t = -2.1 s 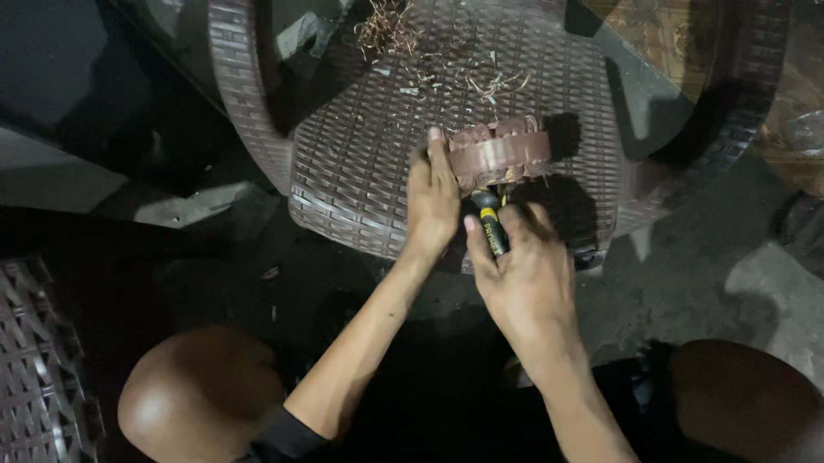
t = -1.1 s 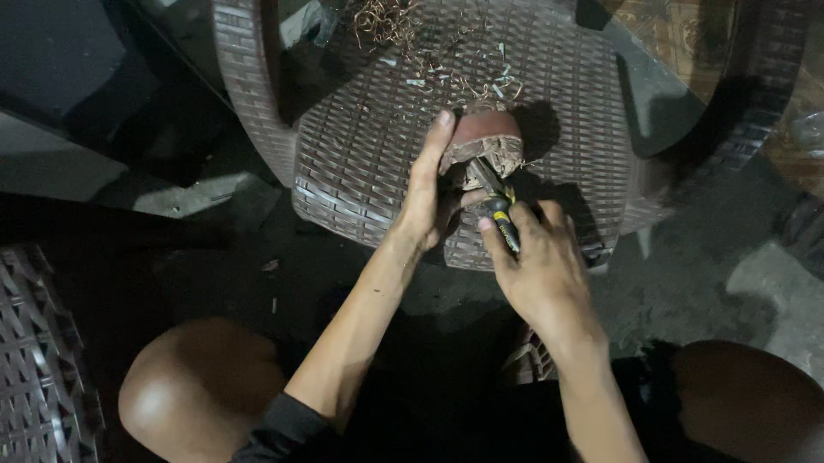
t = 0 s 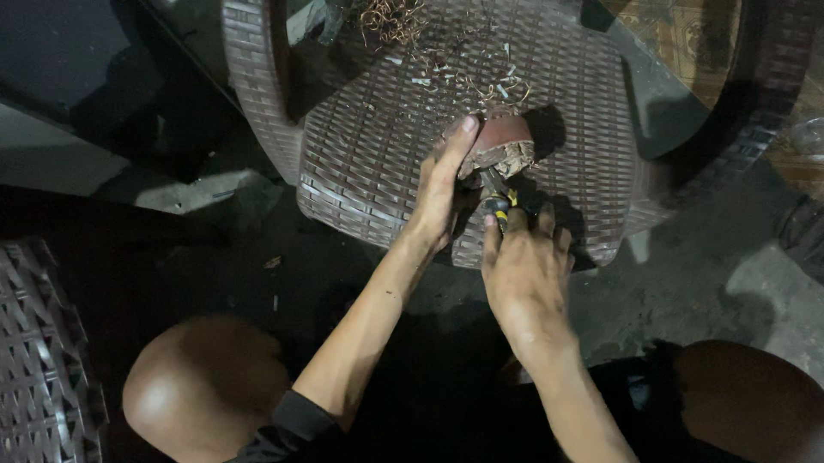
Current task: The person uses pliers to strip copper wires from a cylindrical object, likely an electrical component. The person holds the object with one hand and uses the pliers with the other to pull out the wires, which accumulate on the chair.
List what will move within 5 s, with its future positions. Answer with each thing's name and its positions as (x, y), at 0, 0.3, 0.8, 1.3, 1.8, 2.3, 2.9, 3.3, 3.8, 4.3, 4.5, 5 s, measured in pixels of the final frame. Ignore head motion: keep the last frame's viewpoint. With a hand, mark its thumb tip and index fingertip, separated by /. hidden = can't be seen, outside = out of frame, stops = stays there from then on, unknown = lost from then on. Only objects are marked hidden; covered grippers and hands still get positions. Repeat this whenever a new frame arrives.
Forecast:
reddish-brown cylindrical motor stator: (494, 145) (495, 146) (498, 153) (474, 137) (495, 149) (496, 147) (478, 141) (486, 145) (463, 136) (440, 133) (454, 142) (494, 186)
pliers with yellow and black handles: (498, 203) (496, 196) (508, 194) (495, 202) (507, 209) (492, 212) (501, 215) (504, 221) (490, 221) (487, 213) (490, 213) (511, 231)
left hand: (465, 125)/(490, 124) (470, 124)/(496, 127) (467, 123)/(498, 131) (426, 106)/(488, 121) (456, 121)/(494, 131) (463, 120)/(498, 137) (431, 111)/(495, 127) (441, 113)/(498, 129) (403, 110)/(484, 116) (373, 119)/(463, 116) (380, 126)/(467, 125) (427, 130)/(494, 154)
right hand: (489, 221)/(511, 224) (485, 211)/(505, 212) (509, 199)/(497, 209) (525, 201)/(492, 206) (505, 225)/(531, 212) (486, 231)/(511, 213) (524, 214)/(507, 244) (496, 250)/(519, 227) (520, 222)/(499, 237) (493, 237)/(482, 236) (483, 227)/(490, 218) (499, 240)/(499, 251)

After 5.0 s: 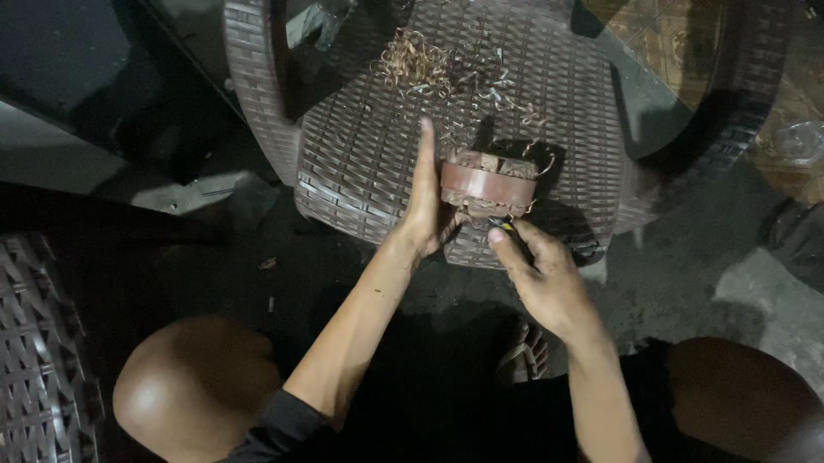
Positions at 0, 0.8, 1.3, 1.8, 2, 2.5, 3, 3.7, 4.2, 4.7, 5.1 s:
reddish-brown cylindrical motor stator: (488, 184) (486, 153) (485, 146) (489, 146) (494, 148) (488, 148) (496, 150) (492, 153) (490, 148) (490, 149) (476, 143)
pliers with yellow and black handles: (505, 226) (529, 231) (532, 231) (512, 210) (515, 201) (510, 207) (502, 207) (505, 212) (515, 214) (491, 202) (492, 201)
left hand: (424, 129)/(488, 153) (449, 117)/(490, 133) (443, 110)/(484, 129) (453, 114)/(492, 128) (467, 118)/(497, 132) (450, 112)/(495, 129) (467, 122)/(480, 127) (450, 122)/(474, 132) (449, 117)/(486, 130) (451, 114)/(488, 128) (431, 107)/(486, 124)
right hand: (493, 235)/(493, 246) (524, 262)/(542, 253) (528, 257)/(544, 244) (514, 226)/(522, 231) (511, 208)/(534, 201) (499, 215)/(528, 200) (496, 215)/(521, 209) (512, 205)/(495, 210) (506, 233)/(534, 214) (478, 210)/(499, 207) (523, 198)/(510, 224)

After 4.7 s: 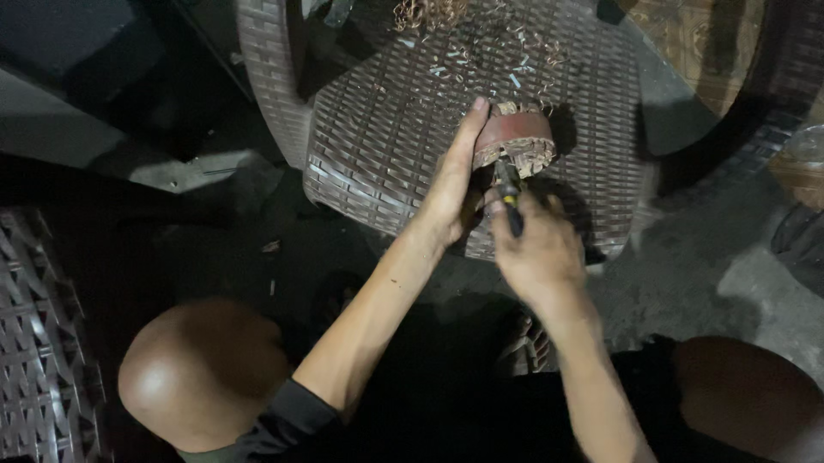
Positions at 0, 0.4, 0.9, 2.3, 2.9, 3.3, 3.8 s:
reddish-brown cylindrical motor stator: (514, 139) (499, 132) (508, 141) (500, 134) (495, 138) (502, 138) (507, 137)
pliers with yellow and black handles: (510, 194) (513, 194) (517, 209) (514, 197) (515, 215) (521, 213) (519, 209)
left hand: (477, 99)/(511, 116) (456, 91)/(510, 112) (470, 100)/(508, 122) (463, 100)/(510, 119) (459, 91)/(509, 118) (471, 94)/(519, 120) (476, 94)/(515, 118)
right hand: (496, 202)/(517, 199) (546, 192)/(531, 218) (509, 225)/(527, 204) (507, 224)/(508, 210) (525, 252)/(508, 242) (522, 260)/(548, 202) (522, 247)/(542, 204)

